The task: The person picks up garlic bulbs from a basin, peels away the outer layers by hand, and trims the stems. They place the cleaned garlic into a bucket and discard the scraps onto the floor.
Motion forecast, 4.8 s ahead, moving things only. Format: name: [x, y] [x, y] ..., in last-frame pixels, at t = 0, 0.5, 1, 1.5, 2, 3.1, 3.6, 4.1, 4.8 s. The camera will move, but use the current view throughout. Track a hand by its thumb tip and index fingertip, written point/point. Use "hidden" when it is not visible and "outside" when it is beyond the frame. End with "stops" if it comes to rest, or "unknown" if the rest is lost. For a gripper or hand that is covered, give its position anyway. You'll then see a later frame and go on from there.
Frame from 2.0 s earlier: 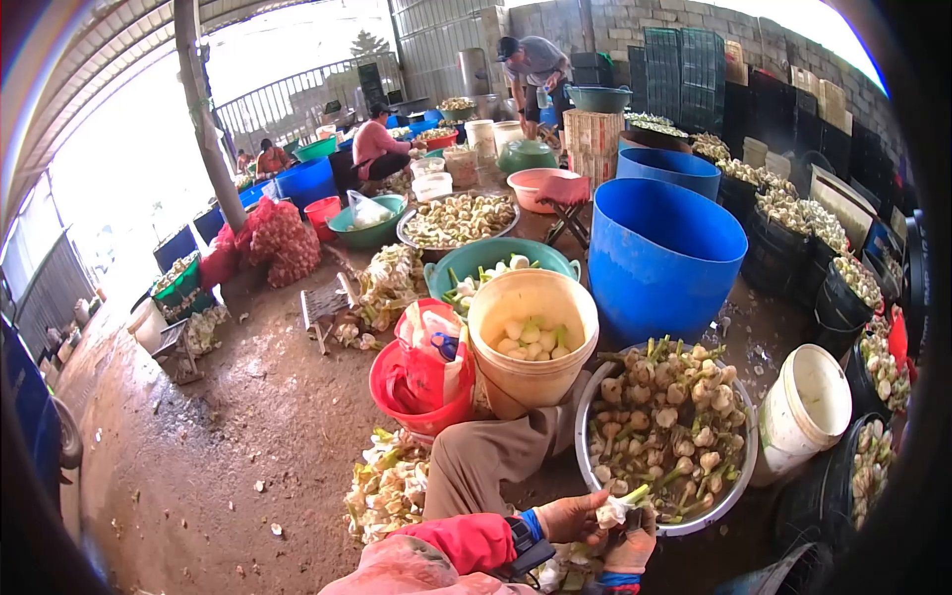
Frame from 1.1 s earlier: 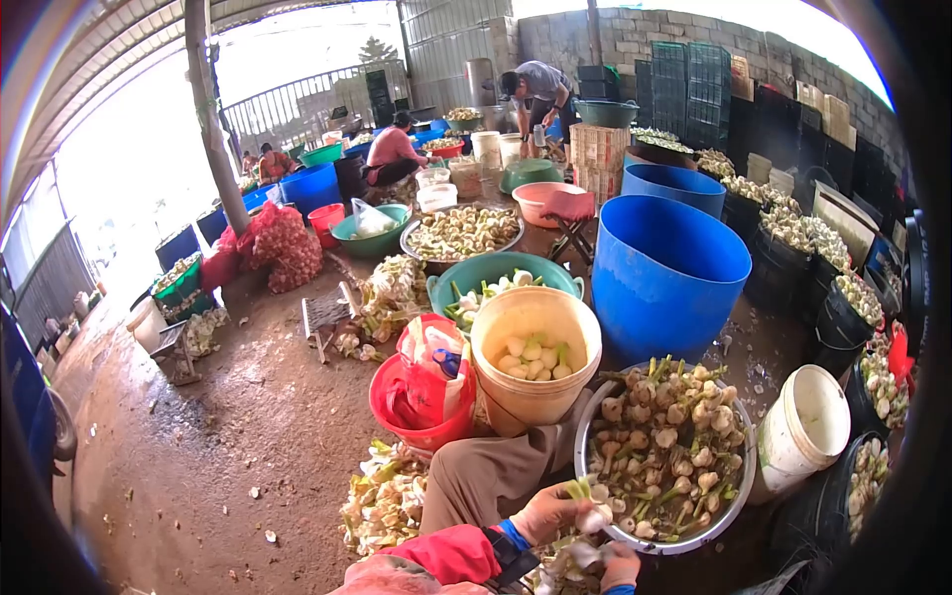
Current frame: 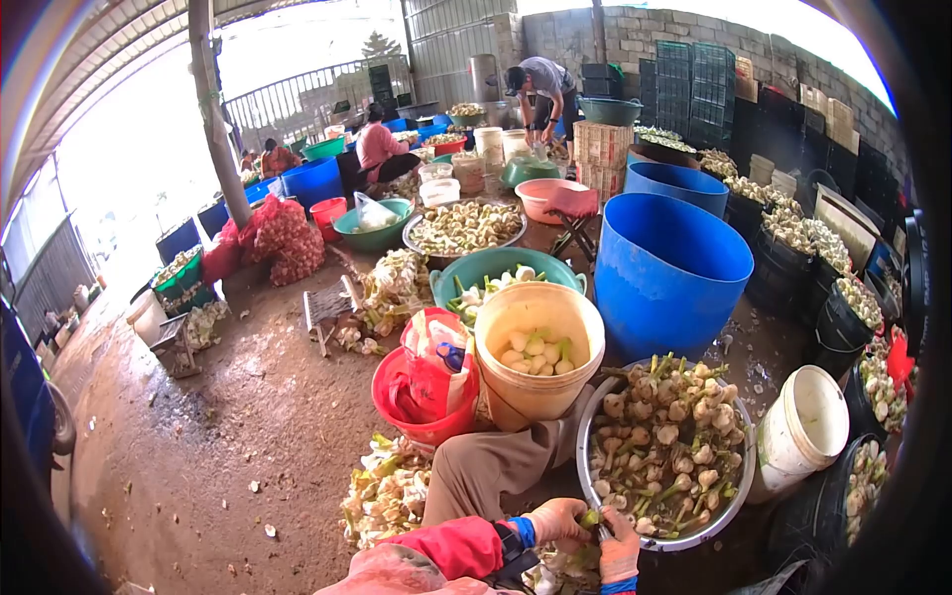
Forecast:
small knife: [605, 528] [606, 525] [607, 521] [608, 517] hidden hidden hidden [628, 542] [594, 557]
garlic bulb with green stem: [588, 519] [594, 501] [588, 506] [587, 502] [598, 514] [702, 492] hidden hidden hidden
left hand: [591, 536]/[584, 525] [595, 496]/[602, 489] [590, 520]/[607, 497] [589, 516]/[586, 494] [582, 508]/[589, 497] [686, 488]/[689, 485] [700, 490]/[704, 482] [637, 501]/[634, 502] [661, 521]/[675, 513]
right hand: [602, 534]/[607, 512] [597, 555]/[597, 543] [603, 516]/[607, 493] [606, 526]/[612, 499] [630, 519]/[629, 512] [590, 564]/[593, 551] [615, 554]/[615, 547] [625, 542]/[630, 534] [596, 554]/[593, 549]

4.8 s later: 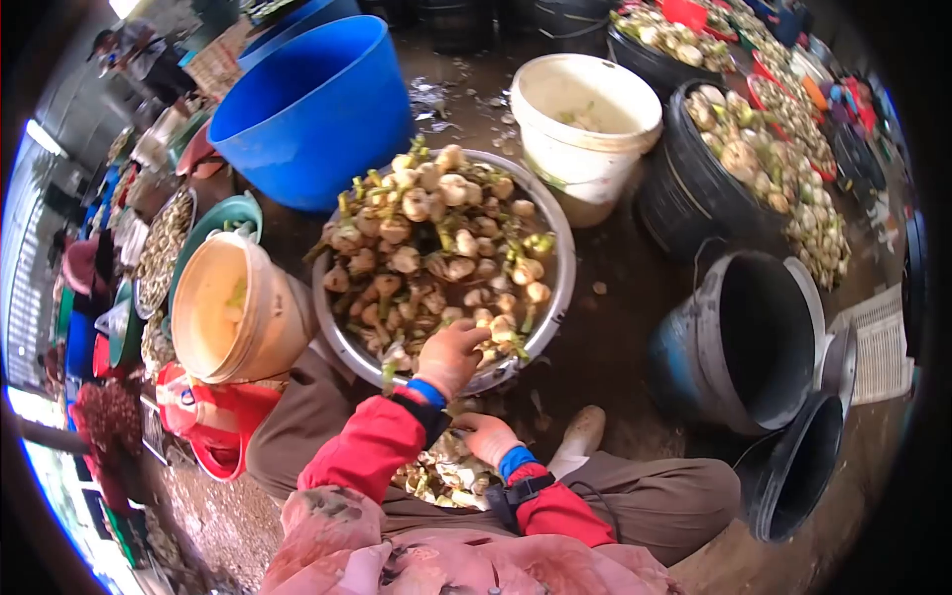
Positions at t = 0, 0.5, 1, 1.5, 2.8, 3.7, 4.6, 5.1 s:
small knife: [460, 431] [483, 405] [453, 412] [460, 421] [482, 415] [450, 443] [442, 432] [437, 433]
garlic bulb with green stem: hidden [455, 341] [436, 425] [432, 423] [429, 473] [421, 449] [426, 437] [412, 440]
left hand: [479, 354]/[488, 333] [479, 351]/[478, 344] [455, 447]/[436, 405] [409, 424]/[426, 408] [431, 499]/[442, 434] [442, 465]/[411, 402] [433, 441]/[425, 431] [419, 442]/[407, 432]
right hand: [456, 431]/[453, 423] [482, 406]/[477, 394] [452, 421]/[444, 394] [466, 427]/[452, 402] [477, 420]/[474, 404] [452, 443]/[435, 409] [447, 439]/[439, 405] [444, 431]/[441, 401]

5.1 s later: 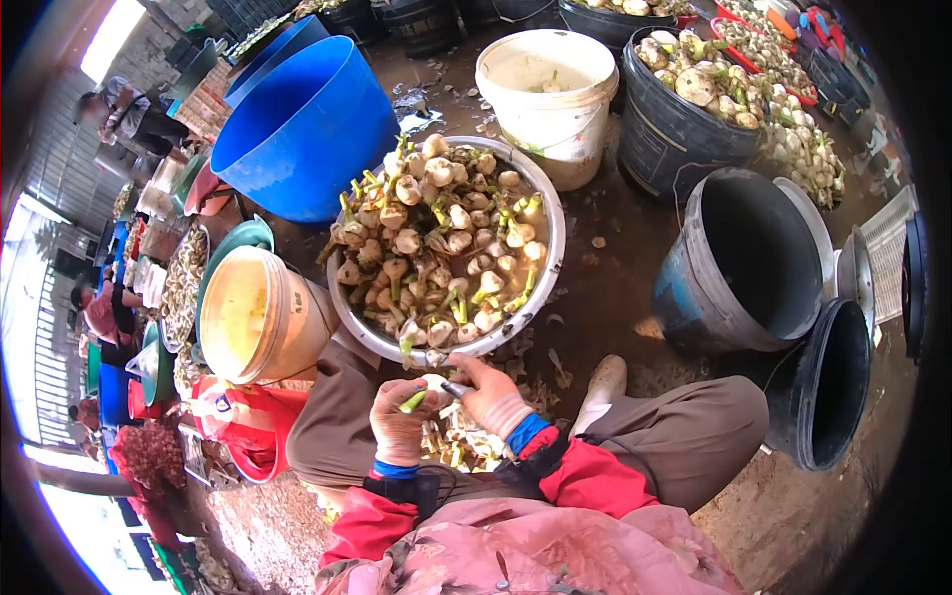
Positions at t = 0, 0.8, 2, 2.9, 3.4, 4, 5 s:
small knife: [452, 388] [460, 390] hidden [469, 371] [473, 373] [483, 370] [479, 364]
garlic bulb with long green stem: hidden hidden [476, 221] [442, 381] [449, 382] stops
left hand: [434, 395]/[422, 387] [392, 391]/[402, 377] [488, 227]/[489, 229] [452, 392]/[439, 356] [444, 389]/[443, 353] [456, 383]/[456, 355] [421, 381]/[450, 359]
right hand: [459, 385]/[452, 358] [464, 393]/[455, 368] [489, 396]/[474, 378] [468, 372]/[465, 349] [471, 377]/[463, 348] [480, 375]/[474, 344] [479, 365]/[470, 342]

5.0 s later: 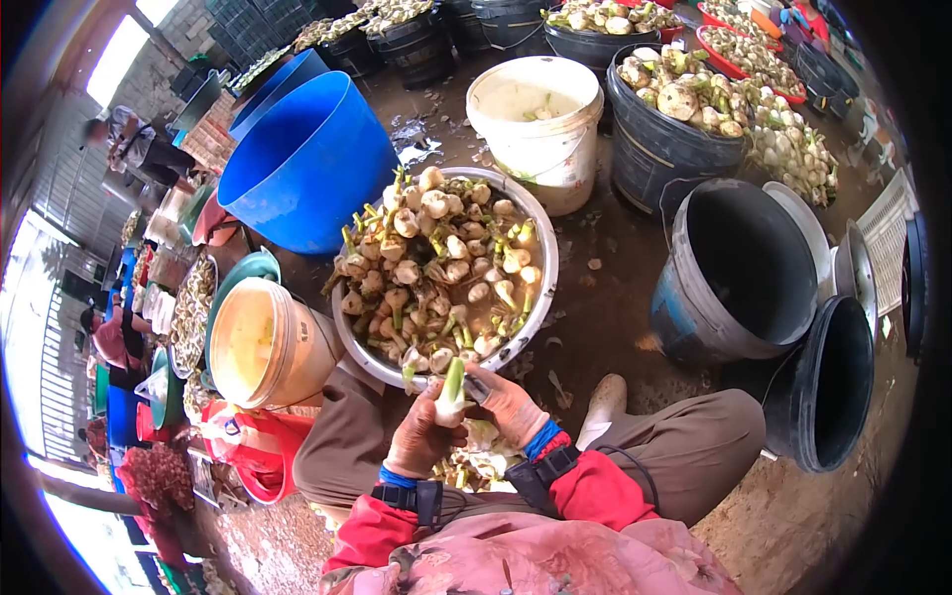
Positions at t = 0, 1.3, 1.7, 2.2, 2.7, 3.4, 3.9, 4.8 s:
small knife: [474, 387] [480, 391] [469, 400] [454, 412] [510, 365] [479, 406] [485, 394] [468, 401]
garlic bulb with long green stem: [449, 406] [451, 412] [447, 431] [428, 426] [406, 405] hidden hidden hidden
garlic bulb with thin stem: hidden hidden hidden hidden hidden hidden [478, 305] [451, 408]
left hand: [418, 403]/[447, 383] [432, 390]/[452, 385] [441, 424]/[445, 396] [434, 428]/[422, 405] [395, 426]/[385, 403] [522, 229]/[521, 219] [476, 312]/[479, 310] [462, 415]/[449, 382]
right hand: [474, 387]/[466, 366] [476, 387]/[471, 378] [517, 365]/[516, 360] [452, 413]/[440, 391] [506, 364]/[501, 345] [482, 413]/[472, 402] [485, 395]/[480, 387] [467, 400]/[459, 380]

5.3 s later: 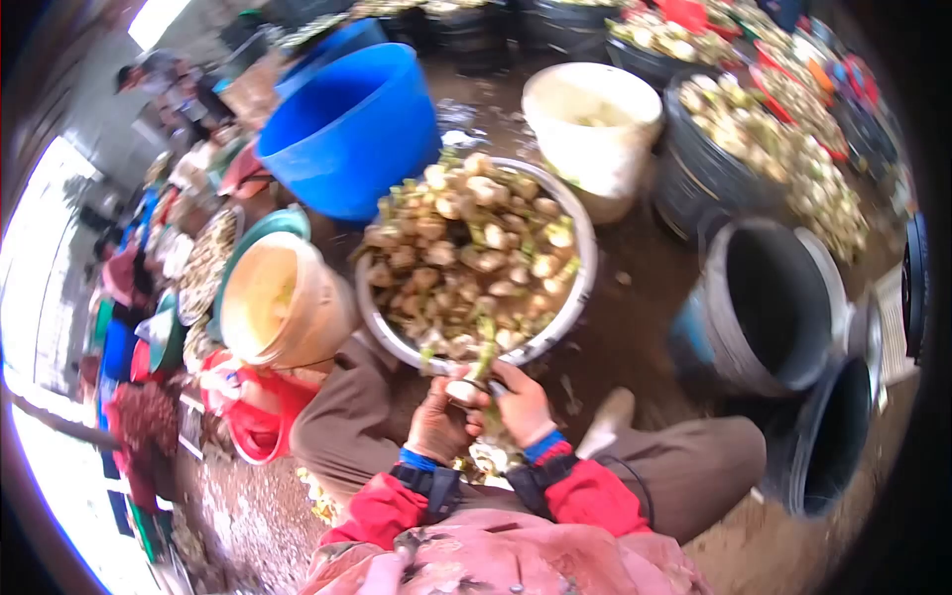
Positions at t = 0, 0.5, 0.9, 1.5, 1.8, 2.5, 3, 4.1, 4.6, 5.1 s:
small knife: [497, 387] [478, 391] [462, 394] [454, 370] [444, 377] [436, 392] [429, 404] [468, 400] [478, 390] [488, 380]
garlic bulb with thin stem: [464, 390] [467, 400] [457, 395] [404, 394] [398, 391] [398, 406] [398, 415] [379, 400] [472, 319] hidden
left hand: [442, 378]/[467, 373] [478, 407]/[467, 373] [466, 402]/[460, 373] [385, 385]/[411, 382] [407, 401]/[394, 372] [398, 420]/[413, 406] [399, 432]/[413, 390] [356, 395]/[373, 390] [457, 299]/[476, 306] [510, 245]/[498, 232]
right hand: [500, 390]/[495, 364] [475, 393]/[473, 374] [447, 407]/[450, 387] [452, 387]/[443, 371] [434, 381]/[436, 369] [440, 394]/[417, 373] [431, 410]/[417, 383] [469, 395]/[463, 388] [491, 424]/[482, 408] [505, 403]/[497, 386]

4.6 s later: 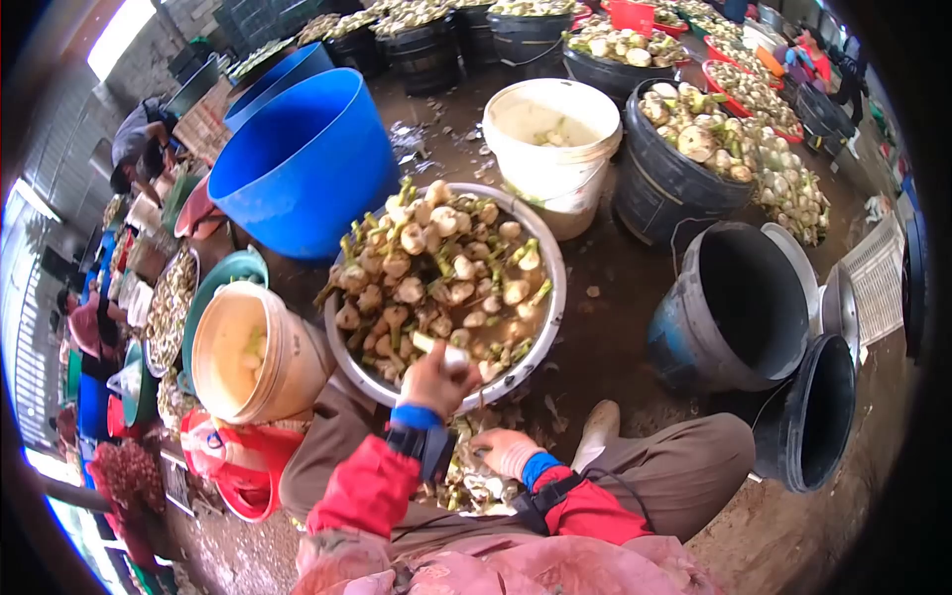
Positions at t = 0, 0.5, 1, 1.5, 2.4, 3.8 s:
small knife: [467, 427] [475, 416] [484, 404] [507, 405] [487, 405] [476, 425]
large garlic bulb with dry stem: hidden hidden [476, 368] [454, 379] [464, 395] [462, 440]
left hand: [435, 341]/[454, 344] [479, 275]/[465, 263] [457, 375]/[446, 362] [466, 371]/[459, 372] [471, 404]/[460, 380] [431, 436]/[463, 435]
right hand: [484, 458]/[472, 443] [495, 436]/[484, 419] [492, 417]/[486, 390] [505, 415]/[503, 391] [485, 405]/[483, 391] [474, 429]/[464, 410]

